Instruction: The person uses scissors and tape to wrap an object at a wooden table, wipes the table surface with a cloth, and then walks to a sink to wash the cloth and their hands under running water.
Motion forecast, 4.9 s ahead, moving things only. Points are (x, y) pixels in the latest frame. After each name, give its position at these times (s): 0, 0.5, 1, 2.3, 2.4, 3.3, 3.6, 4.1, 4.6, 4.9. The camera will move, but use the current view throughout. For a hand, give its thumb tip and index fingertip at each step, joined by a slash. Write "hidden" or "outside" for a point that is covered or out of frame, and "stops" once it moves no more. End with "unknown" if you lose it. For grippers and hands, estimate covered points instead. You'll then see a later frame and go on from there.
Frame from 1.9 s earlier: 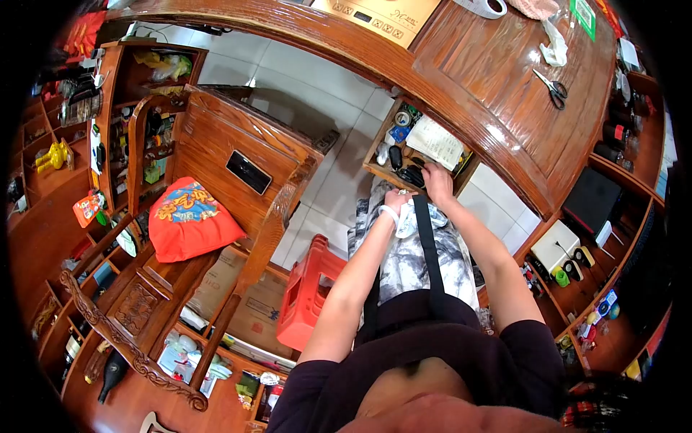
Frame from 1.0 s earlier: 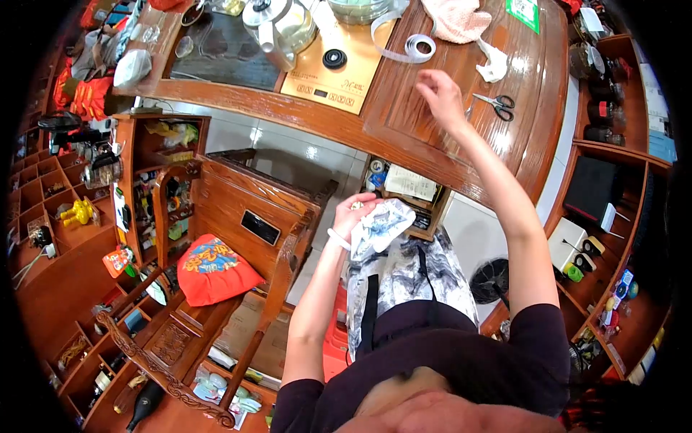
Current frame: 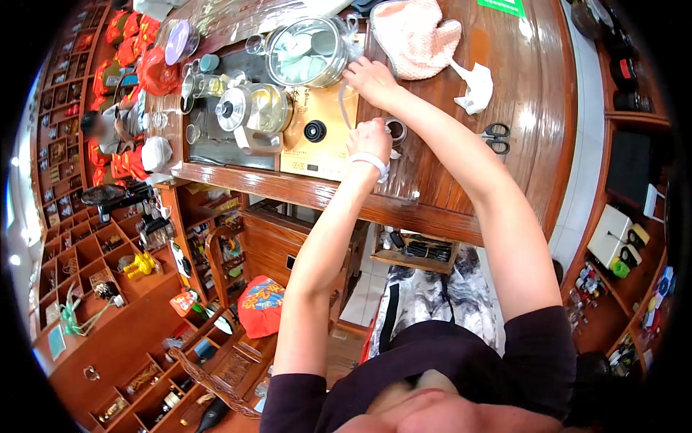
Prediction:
white tape roll: (395, 130) (395, 129) (402, 132) (393, 130) (391, 132) (404, 141) (403, 146) (404, 151) (405, 160) (409, 168)
crumpled white and blue wrapper: (389, 162) (393, 157) (388, 172) (388, 177) (387, 177) (402, 185) (393, 214) (413, 204) stops
left hand: (380, 130)/(380, 130) (386, 132)/(387, 126) (390, 130)/(386, 129) (393, 125)/(385, 119) (390, 124)/(384, 122) (403, 143)/(393, 142) (405, 172)/(400, 176) (397, 166)/(406, 167) (399, 161)/(396, 163) (405, 167)/(399, 158)
right hand: (354, 77)/(350, 73) (413, 106)/(414, 108) (471, 155)/(472, 156) (412, 233)/(410, 228) (411, 229)/(410, 225) (417, 147)/(420, 146) (417, 145)/(420, 147) (415, 146)/(416, 148) (417, 160)/(418, 161) (431, 146)/(431, 132)

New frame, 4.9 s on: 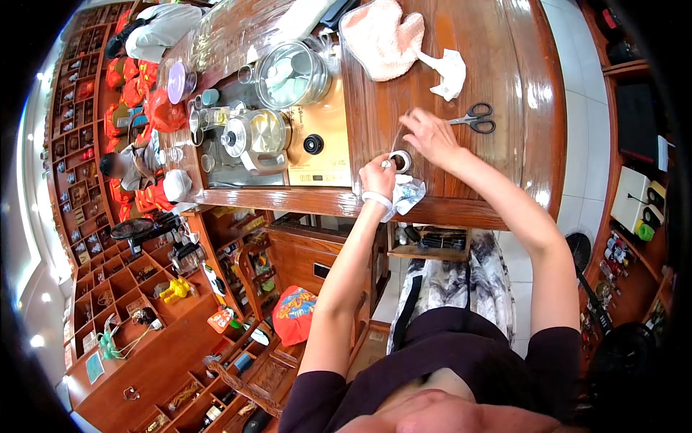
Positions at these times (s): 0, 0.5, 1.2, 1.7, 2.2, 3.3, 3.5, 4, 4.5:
white tape roll: (399, 161) (401, 160) (415, 167) (416, 186) (414, 210) (409, 255) (414, 259) (412, 259) (418, 259)
crumpled white and blue wrapper: (405, 195) (411, 192) (405, 212) (413, 236) (412, 250) (396, 293) (403, 294) (410, 292) (416, 294)
left hand: (392, 161)/(386, 154) (394, 160)/(386, 153) (418, 178)/(415, 163) (413, 195)/(413, 192) (415, 229)/(413, 218) (395, 257)/(396, 254) (403, 260)/(403, 262) (405, 258)/(408, 261) (413, 260)/(416, 257)
right hand: (410, 137)/(407, 124) (421, 156)/(422, 157) (415, 156)/(419, 156) (425, 181)/(420, 173) (419, 219)/(413, 199) (424, 248)/(419, 245) (420, 263)/(424, 253) (421, 261)/(424, 253) (431, 253)/(438, 252)

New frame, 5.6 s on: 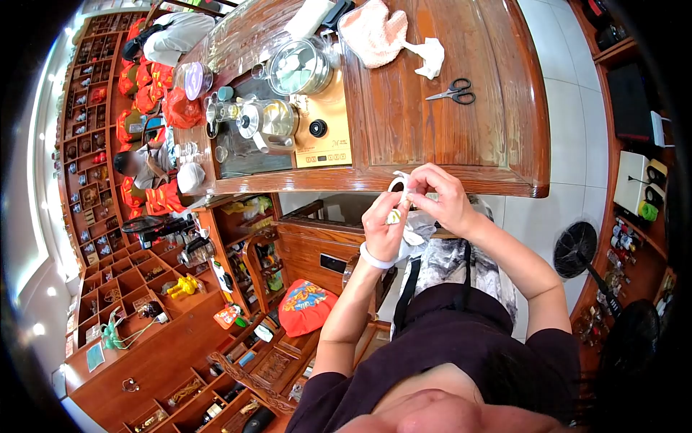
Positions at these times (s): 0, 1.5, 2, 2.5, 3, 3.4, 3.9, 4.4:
white tape roll: (399, 186) (408, 188) (416, 197) (419, 197) (395, 178) (416, 197) (413, 201) (425, 193)
crumpled white and blue wrapper: (416, 231) (425, 233) (417, 244) (418, 246) (413, 232) (420, 243) (421, 240) (432, 235)
left hand: (408, 204)/(404, 196) (415, 203)/(415, 198) (411, 211)/(413, 206) (412, 209)/(415, 205) (391, 189)/(396, 189) (410, 206)/(413, 201) (405, 200)/(410, 198) (419, 196)/(428, 195)
right hand: (414, 194)/(417, 188) (422, 197)/(426, 191) (439, 164)/(439, 164) (430, 171)/(429, 159) (438, 157)/(439, 157) (413, 166)/(419, 162) (406, 179)/(411, 173) (426, 186)/(432, 181)

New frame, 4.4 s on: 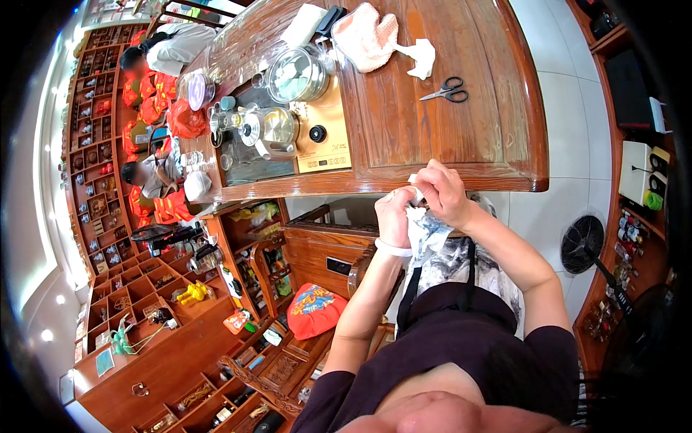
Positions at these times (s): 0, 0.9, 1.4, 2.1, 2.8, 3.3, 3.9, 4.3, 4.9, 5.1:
white tape roll: (415, 189) (401, 185) (401, 182) (401, 184) (428, 258) (406, 210) (393, 202) (393, 202) hidden hidden
crumpled white and blue wrapper: (426, 232) (418, 228) (419, 232) (417, 230) (423, 280) (414, 293) (418, 297) (412, 299) (415, 301) (408, 296)
wooden drawer: (455, 232) (455, 232) (455, 232) (455, 232) (455, 232) (455, 232) (455, 232) (373, 217) hidden hidden
small white tape scrap: hidden (444, 195) hidden hidden hidden hidden (411, 244) (416, 231) (427, 200) (428, 219)
left hand: (412, 193)/(420, 192) (393, 188)/(401, 183) (395, 190)/(402, 184) (404, 197)/(404, 192) (423, 251)/(433, 254) (403, 271)/(410, 270) (406, 278)/(412, 277) (400, 277)/(406, 277) (404, 281)/(409, 282) (391, 282)/(399, 284)
right hand: (416, 183)/(421, 178) (430, 171)/(431, 170) (411, 188)/(410, 188) (410, 183)/(419, 166) (439, 258)/(435, 255) (413, 207)/(419, 212) (407, 236)/(409, 241) (419, 228)/(414, 229) (420, 183)/(417, 185) (412, 208)/(414, 215)

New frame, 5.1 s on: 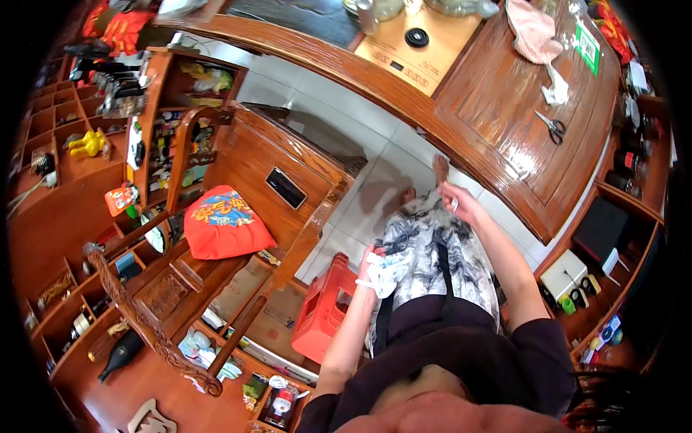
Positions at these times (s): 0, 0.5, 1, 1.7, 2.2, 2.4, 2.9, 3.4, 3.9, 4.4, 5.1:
crumpled white and blue wrapper: (387, 271) (462, 238) (556, 298) (591, 284) (629, 222) (627, 189) (587, 161) (597, 191) (583, 158) (557, 176) (560, 172)
left hand: (372, 244)/(381, 251) (434, 201)/(452, 208) (565, 271)/(571, 270) (604, 259)/(602, 260) (626, 197)/(626, 203) (618, 174)/(621, 179) (588, 167)/(578, 156) (583, 191)/(587, 184) (570, 133)/(568, 136) (543, 153)/(540, 162) (543, 150)/(544, 162)
right hand: (446, 182)/(440, 189) (507, 229)/(499, 223) (577, 291)/(579, 288) (601, 266)/(603, 267) (632, 221)/(632, 217) (627, 206)/(626, 199) (628, 139)/(625, 134) (563, 61)/(550, 45) (569, 109)/(566, 105) outside outside

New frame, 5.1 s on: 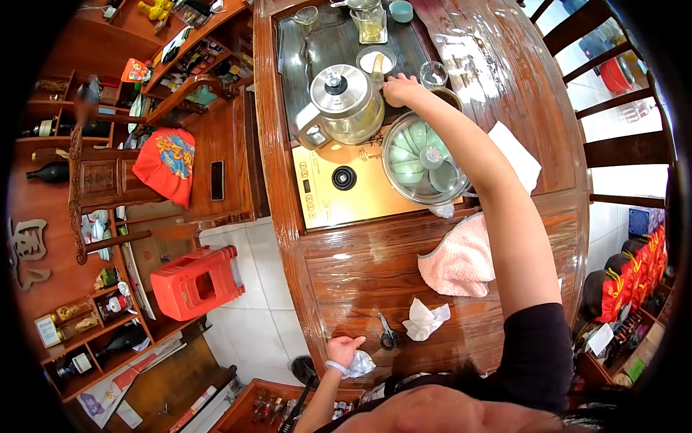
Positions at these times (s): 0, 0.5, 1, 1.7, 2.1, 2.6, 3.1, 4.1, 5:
crumpled white and blue wrapper: (359, 364) (359, 364) (359, 363) (391, 360) (424, 423) (421, 425) (424, 381) (445, 347) (409, 379)
pink cloth: (460, 258) (460, 258) (460, 258) (484, 324) (496, 407) (515, 358) (479, 348) (491, 331) (438, 333)
left hand: (363, 339)/(357, 345) (363, 338)/(357, 345) (362, 336)/(357, 343) (405, 337)/(399, 315) (461, 409)/(464, 401) (437, 402)/(442, 402) (444, 360)/(442, 354) (466, 327)/(456, 324) (427, 351)/(429, 340)
right hand: (394, 95)/(385, 89) (401, 90)/(397, 86) (484, 267)/(478, 246) (507, 338)/(513, 326) (506, 424)/(508, 415) (530, 407)/(533, 405) (502, 375)/(502, 368) (520, 346)/(520, 336) (454, 337)/(459, 312)

